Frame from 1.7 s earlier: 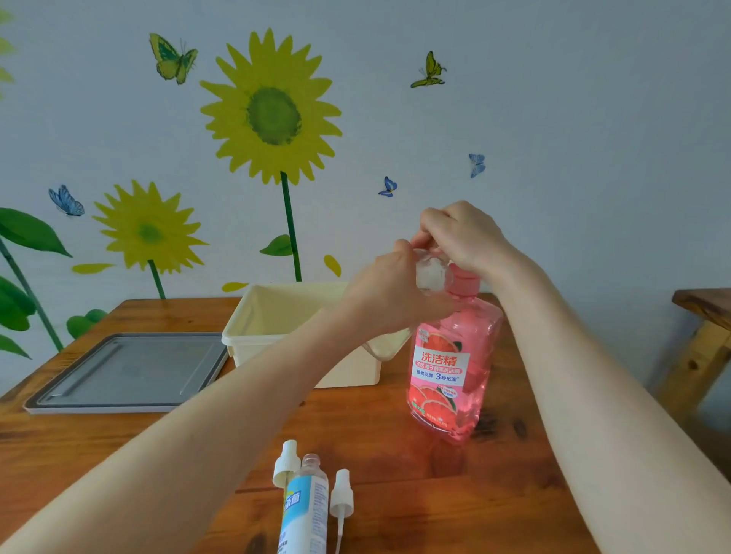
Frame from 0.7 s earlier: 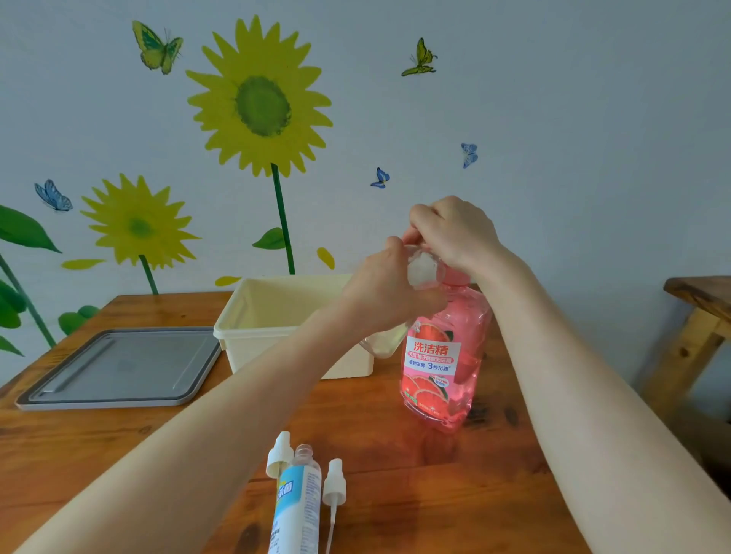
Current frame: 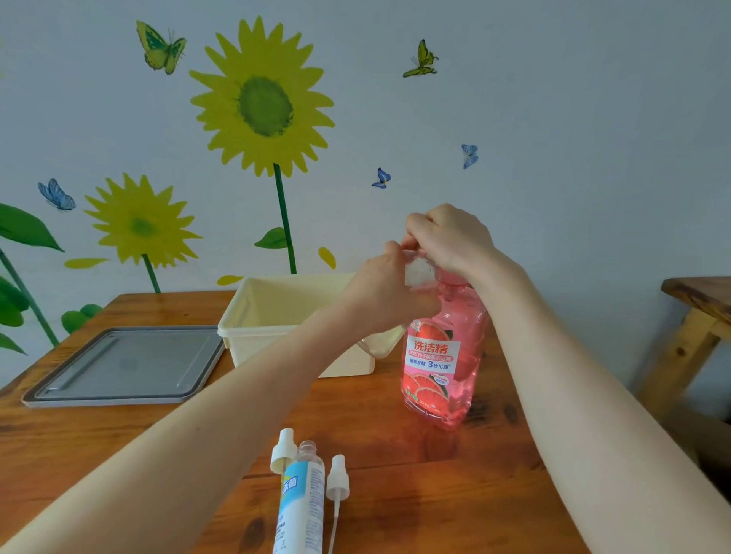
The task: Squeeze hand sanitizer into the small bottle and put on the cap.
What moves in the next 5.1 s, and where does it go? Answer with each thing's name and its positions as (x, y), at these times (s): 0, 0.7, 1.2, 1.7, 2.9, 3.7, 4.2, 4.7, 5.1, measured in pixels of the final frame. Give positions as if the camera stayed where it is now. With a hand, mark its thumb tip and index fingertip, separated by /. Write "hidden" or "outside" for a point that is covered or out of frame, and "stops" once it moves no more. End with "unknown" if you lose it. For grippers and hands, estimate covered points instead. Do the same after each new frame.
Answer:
right hand: (412, 218)/(405, 245) (408, 219)/(431, 247) (410, 221)/(416, 252) (414, 217)/(404, 244) (402, 227)/(421, 247) (412, 220)/(399, 248) stops

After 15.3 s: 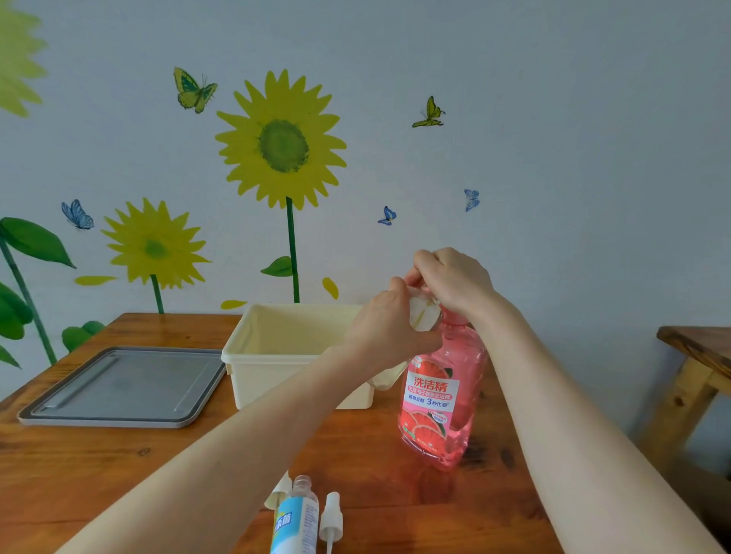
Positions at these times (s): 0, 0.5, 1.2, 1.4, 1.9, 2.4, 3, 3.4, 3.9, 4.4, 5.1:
clear rounded plastic bottle: (404, 339) (402, 336) (357, 312) (323, 313) (261, 354) (231, 380) (227, 385) (272, 327) (310, 299) (305, 300) (301, 311)
white spray cap with yellowish tube: (280, 491) (280, 491) (280, 491) (280, 491) (280, 491) (280, 491) (271, 452) (330, 269) (342, 4) (303, 92) (302, 210)
left hand: (439, 332)/(412, 296) (440, 326)/(401, 295) (398, 292)/(344, 272) (369, 289)/(318, 272) (297, 345)/(288, 316) (260, 371)/(235, 352) (256, 373)/(232, 354) (300, 311)/(281, 297) (341, 280)/(315, 270) (336, 277)/(311, 269) (336, 289)/(309, 282)
right hand: (418, 255)/(402, 281) (426, 243)/(411, 259) (356, 236)/(363, 244) (296, 278)/(320, 271) (240, 319)/(257, 310) (267, 414)/(286, 424) (252, 451)/(283, 446) (315, 283)/(333, 279) (323, 26)/(341, 3) (289, 112)/(303, 85) (265, 220)/(299, 207)

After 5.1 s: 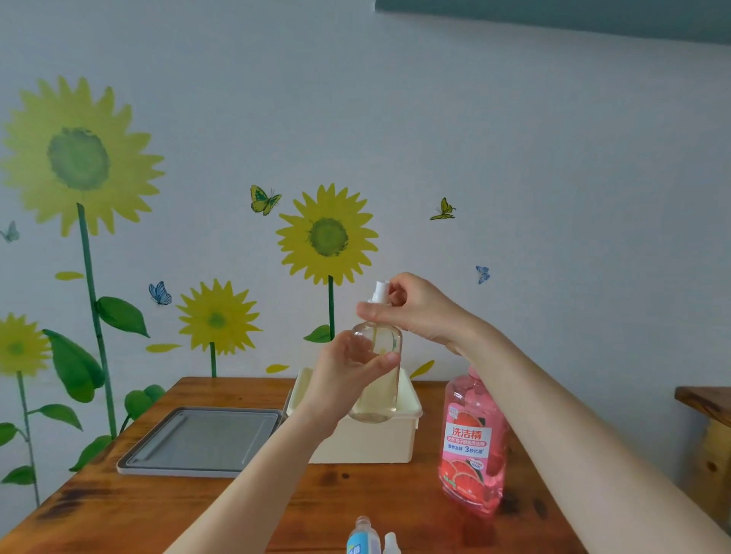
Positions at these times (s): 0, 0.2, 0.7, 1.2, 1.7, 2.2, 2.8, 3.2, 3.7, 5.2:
white spray cap with yellowish tube: (379, 299) (380, 298) (384, 304) (388, 298) (386, 300) (387, 304) (383, 308) (382, 307) (384, 306) (360, 313)
left hand: (401, 352)/(377, 347) (401, 349)/(376, 341) (406, 355)/(383, 345) (411, 352)/(388, 343) (410, 352)/(386, 343) (412, 360)/(389, 348) (406, 359)/(383, 349) (408, 360)/(388, 349) (407, 355)/(386, 346) (384, 360)/(366, 338)
right hand: (355, 307)/(371, 295) (374, 293)/(374, 278) (370, 294)/(372, 283) (371, 296)/(380, 284) (376, 299)/(371, 281) (367, 295)/(369, 285) (365, 308)/(375, 298) (365, 306)/(366, 298) (379, 306)/(366, 300) (386, 310)/(376, 311)

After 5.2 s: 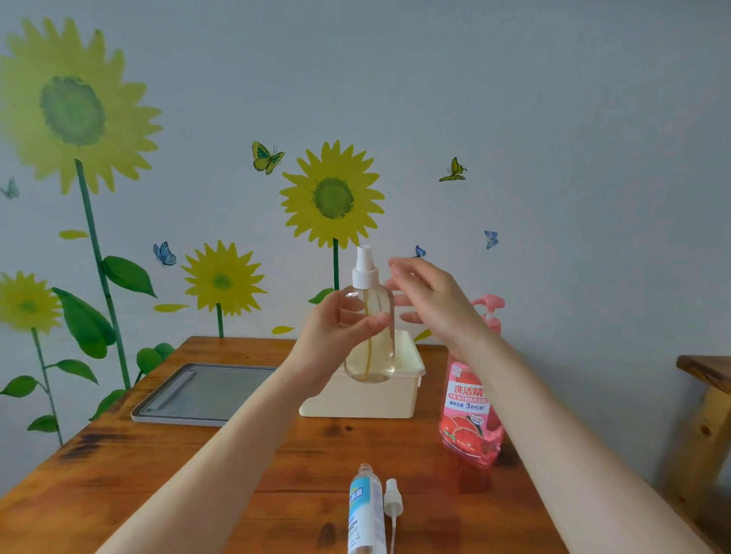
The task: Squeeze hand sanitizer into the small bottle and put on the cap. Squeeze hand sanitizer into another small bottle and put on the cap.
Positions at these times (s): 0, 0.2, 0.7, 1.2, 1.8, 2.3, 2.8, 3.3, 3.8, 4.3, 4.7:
clear rounded plastic bottle: (368, 331) (349, 347) (316, 394) (310, 411) stops
white spray cap with yellowish tube: (365, 267) (349, 287) (317, 347) (309, 365) stops
slim bottle with blue and white label: (367, 515) (367, 515) (367, 515) (367, 515) (367, 515) (367, 515) (366, 511) (402, 405) (435, 364) (460, 332) (460, 329)
left hand: (389, 315)/(371, 294) (366, 329)/(354, 310) (333, 378)/(311, 365) (324, 395)/(305, 376) (325, 405)/(297, 382) (353, 464)/(332, 472) (375, 467)/(352, 486) (405, 378)/(387, 375) (454, 355)/(437, 349) (482, 332)/(463, 320) (478, 331)/(461, 320)
right hand: (393, 265)/(382, 266) (376, 304)/(362, 328) (331, 358)/(323, 384) (322, 376)/(317, 405) (325, 380)/(323, 404) (371, 429)/(374, 436) (372, 444)/(372, 456) (406, 367)/(397, 380) (454, 258)/(446, 268) (458, 281)/(460, 290) (447, 281)/(445, 303)

